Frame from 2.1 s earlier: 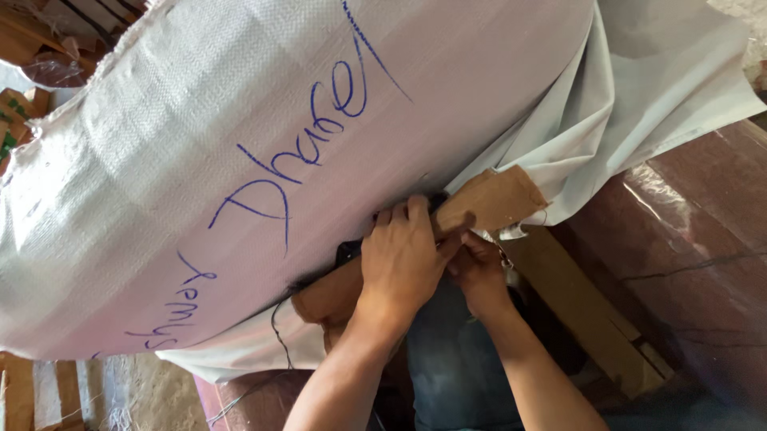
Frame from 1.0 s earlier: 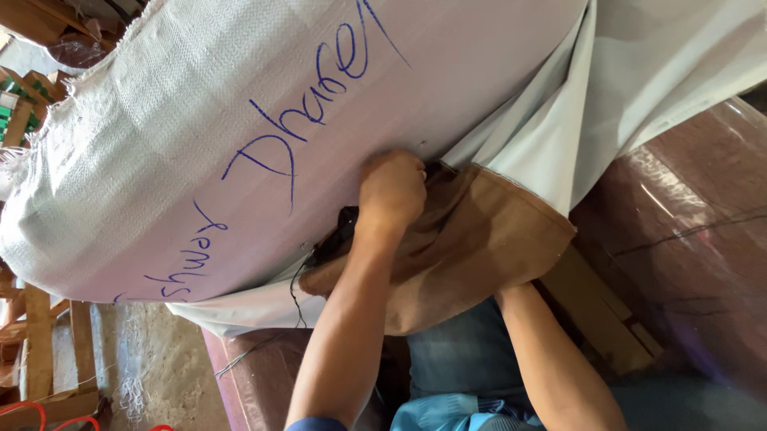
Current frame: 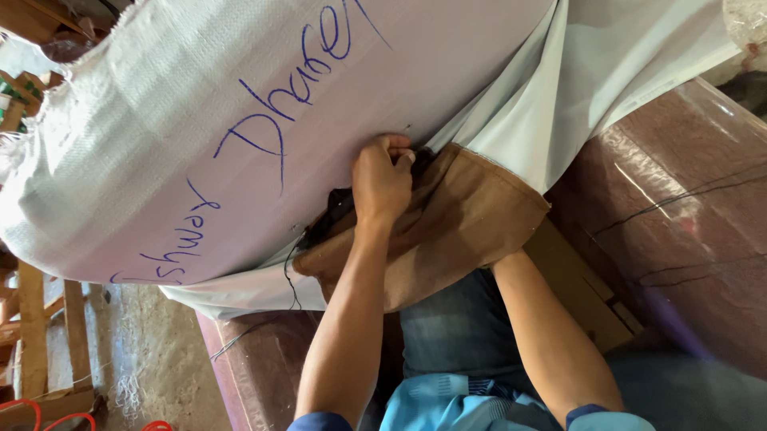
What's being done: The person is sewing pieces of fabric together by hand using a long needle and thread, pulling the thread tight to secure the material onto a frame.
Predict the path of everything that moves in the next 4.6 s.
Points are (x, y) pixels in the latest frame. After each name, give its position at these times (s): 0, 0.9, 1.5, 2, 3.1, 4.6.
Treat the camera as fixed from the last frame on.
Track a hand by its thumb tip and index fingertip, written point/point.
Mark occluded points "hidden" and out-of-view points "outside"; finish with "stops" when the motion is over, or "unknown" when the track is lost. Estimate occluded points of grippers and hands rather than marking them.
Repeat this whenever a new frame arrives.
brown and white upholstery fabric: (441, 225) (439, 224) (439, 215) (437, 210) (442, 216) (434, 242)
left hand: (409, 154)/(405, 142) (400, 160)/(400, 153) (401, 159)/(402, 162) (402, 151)/(395, 168) (404, 161)/(390, 177) (426, 158)/(417, 156)
right hand: (463, 182)/(455, 180) (480, 171)/(474, 169) (472, 183)/(467, 182) (478, 196)/(473, 196) (472, 179)/(469, 180) (458, 210)/(457, 205)

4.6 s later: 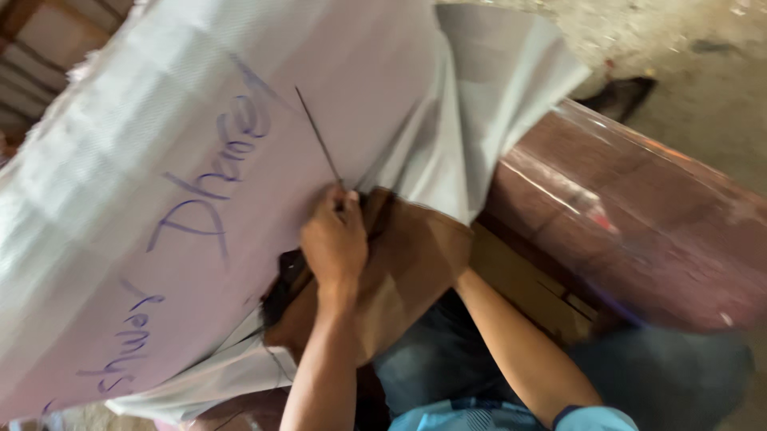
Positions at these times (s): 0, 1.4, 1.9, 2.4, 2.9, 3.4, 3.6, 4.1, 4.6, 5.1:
brown and white upholstery fabric: (386, 269) (346, 246) (337, 251) (320, 269) (324, 261) (332, 241) (332, 241) (338, 239) stops
long metal needle: (319, 138) (393, 117) stops
left hand: (351, 196)/(344, 196) (415, 236)/(406, 214) (401, 227)/(386, 198) (388, 229)/(369, 203) (380, 237)/(370, 207) (374, 220)/(366, 198) (369, 216)/(361, 194) (363, 233)/(358, 211) stops
right hand: (399, 234)/(397, 230) (518, 264)/(521, 258) (567, 277)/(568, 276) outside/(630, 425) (398, 213)/(400, 209) (404, 144)/(398, 144) (408, 145)/(405, 159) (417, 226)/(418, 218) (410, 219)/(412, 214) (402, 224)/(403, 205)

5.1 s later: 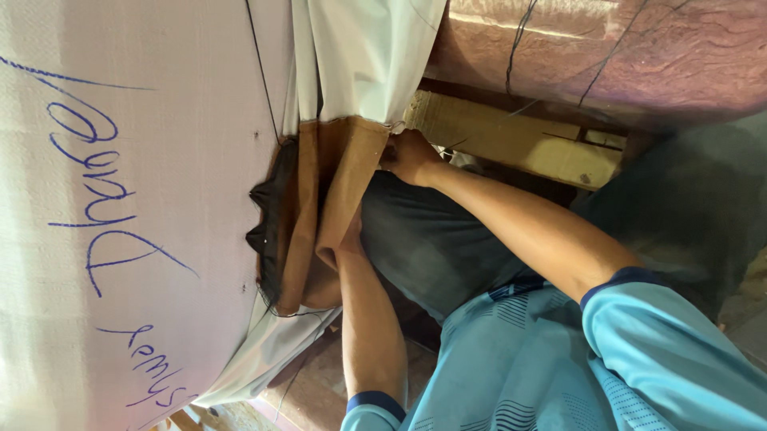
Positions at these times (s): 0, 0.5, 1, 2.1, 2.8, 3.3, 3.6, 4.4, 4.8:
brown and white upholstery fabric: (326, 204) (329, 204) (325, 205) (335, 206) (360, 227) stops
long metal needle: (261, 69) (261, 69) (261, 69) (261, 69) (261, 69) (261, 69) (261, 69) (261, 69) (305, 23)
left hand: (346, 187)/(330, 168) (349, 185)/(332, 168) (352, 185)/(333, 169) (360, 184)/(336, 171) (394, 189)/(387, 185) (412, 202)/(413, 197) (444, 220)/(447, 217) (283, 149)/(275, 136) (292, 128)/(288, 128)
right hand: (378, 165)/(372, 143) (389, 152)/(386, 145) (381, 164)/(375, 162) (380, 166)/(376, 153) (384, 175)/(388, 183) (396, 180)/(394, 186) (401, 185)/(402, 199) (417, 172)/(412, 193) (413, 177)/(412, 195)

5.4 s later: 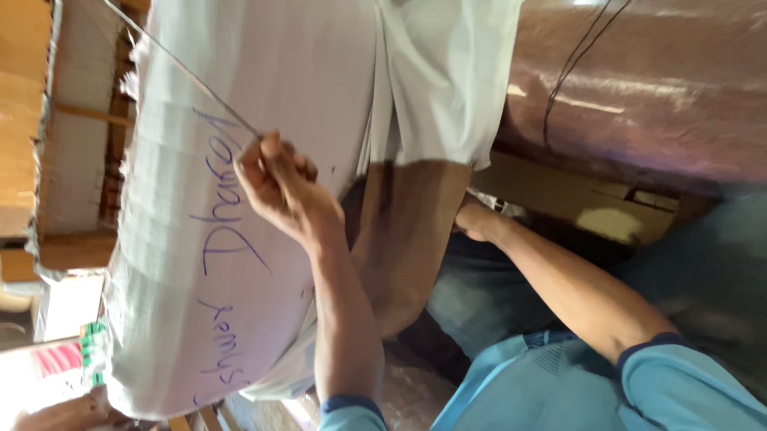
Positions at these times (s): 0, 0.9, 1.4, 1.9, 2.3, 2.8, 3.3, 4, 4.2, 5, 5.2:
brown and white upholstery fabric: (398, 239) (398, 239) (380, 246) (393, 255) (393, 255) (393, 255) (393, 255) (393, 255) (393, 255) (410, 235) (383, 254)
long metal needle: (186, 72) (367, 205) (423, 246) (421, 235) (428, 235) hidden hidden hidden hidden (472, 204) (431, 189)
yellow-green thread: hidden (344, 228) (379, 217) (381, 207) (395, 217) (338, 252) (424, 397) (518, 321) (522, 343) (507, 288) hidden
left hand: (267, 140)/(274, 144) (331, 271)/(343, 273) (333, 229)/(343, 195) (357, 201)/(360, 197) (372, 215)/(372, 215) (339, 299)/(344, 295) (403, 400)/(404, 394) (512, 386)/(521, 377) (509, 390)/(521, 384) (399, 230)/(353, 212) (432, 269)/(374, 204)
right hand: (433, 206)/(427, 202) (426, 207)/(420, 204) (424, 210)/(419, 204) (422, 206)/(418, 199) (423, 205)/(419, 195) (426, 208)/(422, 195) (474, 223)/(466, 216) (518, 302)/(493, 307) (556, 268)/(532, 272) (448, 205)/(458, 212) (403, 204)/(398, 193)

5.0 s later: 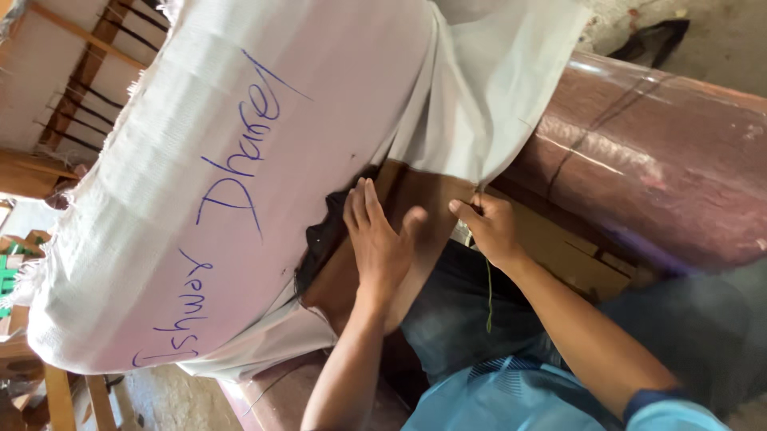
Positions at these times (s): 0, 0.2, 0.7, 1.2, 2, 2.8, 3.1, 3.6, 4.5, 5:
brown and white upholstery fabric: (401, 227) (380, 236) (327, 149) (307, 138) (329, 159) (330, 157) (333, 161) (402, 209) (404, 205) (387, 190)
long metal needle: (476, 206) (448, 179) (313, 50) (426, 102) (390, 170) (385, 172) (381, 170) hidden hidden hidden
left hand: (408, 213)/(366, 185) (437, 255)/(390, 182) (371, 153)/(348, 140) (368, 155)/(357, 160) (373, 165)/(355, 161) (366, 156)/(357, 152) (368, 161)/(358, 162) (383, 203)/(381, 180) (371, 181)/(372, 171) (363, 188)/(358, 176)
right hand: (450, 203)/(455, 213) (433, 181)/(427, 171) (323, 75)/(332, 84) (429, 109)/(403, 112) (430, 203)/(410, 177) (423, 202)/(403, 181) (403, 188)/(383, 172) (391, 191)/(390, 172) (398, 196)/(398, 179) (413, 197)/(411, 178)

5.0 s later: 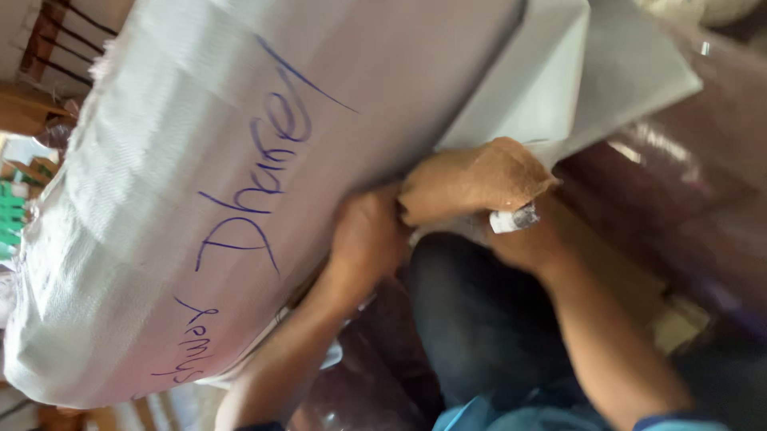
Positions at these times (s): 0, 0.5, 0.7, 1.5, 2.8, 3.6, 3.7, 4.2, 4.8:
brown and white upholstery fabric: (431, 198) (399, 182) (400, 182) (423, 193) (447, 226) (452, 228) (454, 232) (381, 161) (387, 236)
long metal needle: hidden (424, 190) (423, 194) hidden (414, 175) (397, 153) (392, 156) (400, 139) (410, 118)
yellow-green thread: hidden hidden hidden hidden hidden hidden hidden (433, 210) (471, 245)
left hand: (411, 216)/(405, 198) (401, 201)/(406, 188) (412, 196)/(408, 184) (422, 203)/(416, 176) (420, 225)/(423, 207) (425, 248)/(431, 231) (428, 254)/(433, 234) (321, 243)/(279, 230) (437, 245)/(431, 230)
right hand: (468, 221)/(467, 196) (454, 224)/(439, 192) (452, 230)/(439, 195) (436, 228)/(424, 221) (442, 205)/(447, 186) (444, 212)/(450, 183) (442, 205)/(447, 175) (449, 224)/(446, 193) (499, 263)/(483, 252)

